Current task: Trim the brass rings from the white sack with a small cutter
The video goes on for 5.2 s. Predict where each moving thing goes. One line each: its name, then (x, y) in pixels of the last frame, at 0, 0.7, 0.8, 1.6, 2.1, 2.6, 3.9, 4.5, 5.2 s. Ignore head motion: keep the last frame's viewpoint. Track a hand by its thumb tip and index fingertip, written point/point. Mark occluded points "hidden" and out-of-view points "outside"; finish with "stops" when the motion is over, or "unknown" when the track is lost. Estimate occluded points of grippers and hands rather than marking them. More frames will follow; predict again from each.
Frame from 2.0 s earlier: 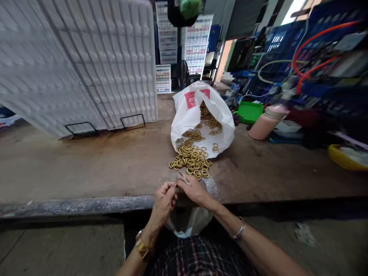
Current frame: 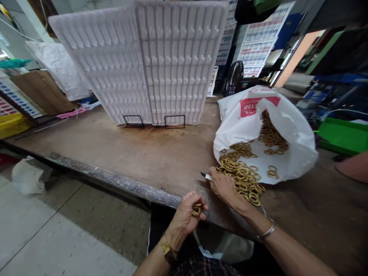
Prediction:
small cutter with white handle: (207, 176) (229, 190) (229, 192) (235, 198) (226, 209) (224, 207) (217, 183) (229, 197) (231, 198)
handful of brass rings: (196, 210) hidden hidden hidden hidden hidden (208, 215) hidden hidden
brass ring: hidden (216, 194) (217, 195) (227, 205) (227, 209) (225, 207) hidden hidden hidden
left hand: (199, 193)/(197, 199) (218, 195)/(214, 198) (220, 195)/(216, 201) (232, 204)/(226, 210) (229, 204)/(224, 213) (228, 204)/(222, 213) (215, 202)/(211, 202) (219, 197)/(216, 199) (224, 202)/(219, 207)
right hand: (212, 178)/(211, 175) (218, 191)/(218, 196) (218, 193)/(219, 197) (228, 197)/(231, 207) (229, 212)/(224, 209) (231, 214)/(223, 208) (225, 188)/(219, 181) (219, 192)/(220, 197) (222, 194)/(223, 204)

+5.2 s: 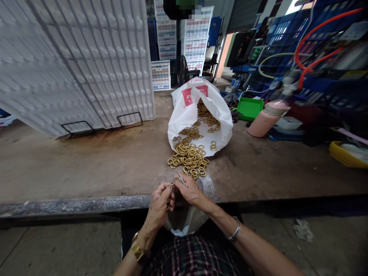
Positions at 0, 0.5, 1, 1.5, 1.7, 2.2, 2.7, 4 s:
small cutter with white handle: (181, 179) (175, 188) (173, 174) (166, 162) (167, 163) (178, 174) (179, 180) (175, 187)
handful of brass rings: hidden hidden (164, 215) (156, 204) (156, 203) hidden hidden hidden
brass ring: hidden hidden hidden hidden hidden (167, 178) (171, 185) (170, 188)
left hand: (173, 185)/(173, 191) (171, 184)/(171, 191) (168, 192)/(168, 198) (158, 189)/(160, 190) (158, 187)/(158, 191) (166, 181)/(169, 183) (172, 185)/(173, 187) (170, 185)/(169, 191)
right hand: (174, 179)/(176, 187) (179, 190)/(175, 189) (179, 177)/(176, 174) (170, 162)/(171, 162) (172, 164)/(171, 160) (169, 177)/(170, 179) (172, 180)/(176, 185) (179, 191)/(174, 188)

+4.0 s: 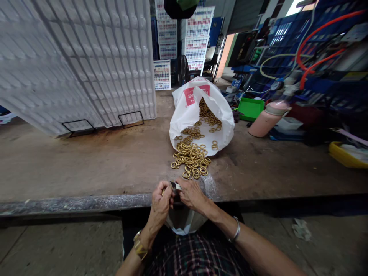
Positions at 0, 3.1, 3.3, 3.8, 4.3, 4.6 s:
small cutter with white handle: (177, 186) (185, 178) (185, 178) (187, 182) (185, 187) (178, 193)
brass ring: hidden (180, 178) (178, 180) (179, 187) (176, 189) (172, 190)
left hand: (172, 184)/(171, 190) (184, 179)/(179, 181) (180, 179)/(177, 182) (181, 187)/(181, 193) (175, 191)/(175, 196) (171, 189)/(173, 194)
right hand: (181, 190)/(176, 186) (179, 181)/(180, 183) (181, 176)/(181, 181) (182, 184)/(184, 190) (181, 187)/(180, 191) (182, 195)/(177, 194)

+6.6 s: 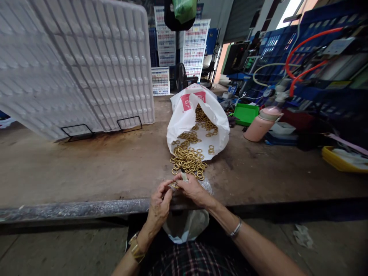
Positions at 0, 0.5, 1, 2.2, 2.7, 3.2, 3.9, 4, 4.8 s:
small cutter with white handle: (184, 176) (182, 180) (179, 182) (172, 192) (167, 188) (170, 173) (175, 180) stops
brass ring: (173, 185) (172, 188) (171, 190) (168, 193) (170, 208) (152, 212) hidden hidden hidden
left hand: (174, 190)/(174, 181) (171, 192)/(173, 191) (171, 189)/(172, 196) (166, 191)/(165, 198) (166, 207)/(167, 220) (154, 200)/(157, 197) (163, 189)/(164, 189) (163, 190)/(164, 194) (170, 191)/(169, 198)
right hand: (177, 181)/(174, 181) (175, 181)/(177, 189) (173, 184)/(175, 191) (177, 197)/(171, 195) (175, 190)/(172, 188) (177, 172)/(175, 171) (168, 188)/(169, 192) (168, 187)/(170, 192) (170, 185)/(174, 193)

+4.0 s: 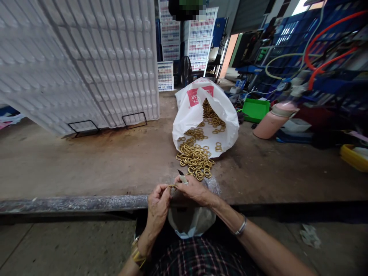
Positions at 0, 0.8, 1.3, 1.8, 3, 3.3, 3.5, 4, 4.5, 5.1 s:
small cutter with white handle: (183, 178) (183, 180) (185, 185) (179, 190) (190, 178) (189, 179) (190, 178) (189, 179) stops
left hand: (171, 186)/(171, 190) (177, 188)/(176, 195) (176, 187)/(175, 194) (177, 190)/(175, 199) (179, 185)/(177, 181) (177, 187)/(178, 188) (179, 189)/(182, 190) (180, 187)/(181, 192) (179, 187)/(180, 194) (175, 187)/(174, 194)
right hand: (175, 184)/(177, 189) (177, 182)/(181, 190) (181, 185)/(180, 190) (186, 192)/(181, 189) (182, 184)/(182, 188) (179, 185)/(183, 189) (182, 180)/(184, 186) (182, 184)/(184, 187) stops

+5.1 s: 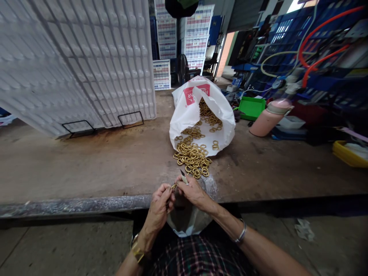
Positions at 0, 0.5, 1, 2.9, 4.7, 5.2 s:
small cutter with white handle: (184, 177) (177, 189) (180, 183) (181, 173) (179, 173) (182, 173)
right hand: (178, 183)/(177, 188) (180, 193)/(175, 191) (187, 187)/(182, 183) (175, 174)/(177, 179) (174, 175)/(175, 179) (177, 174)/(178, 181)

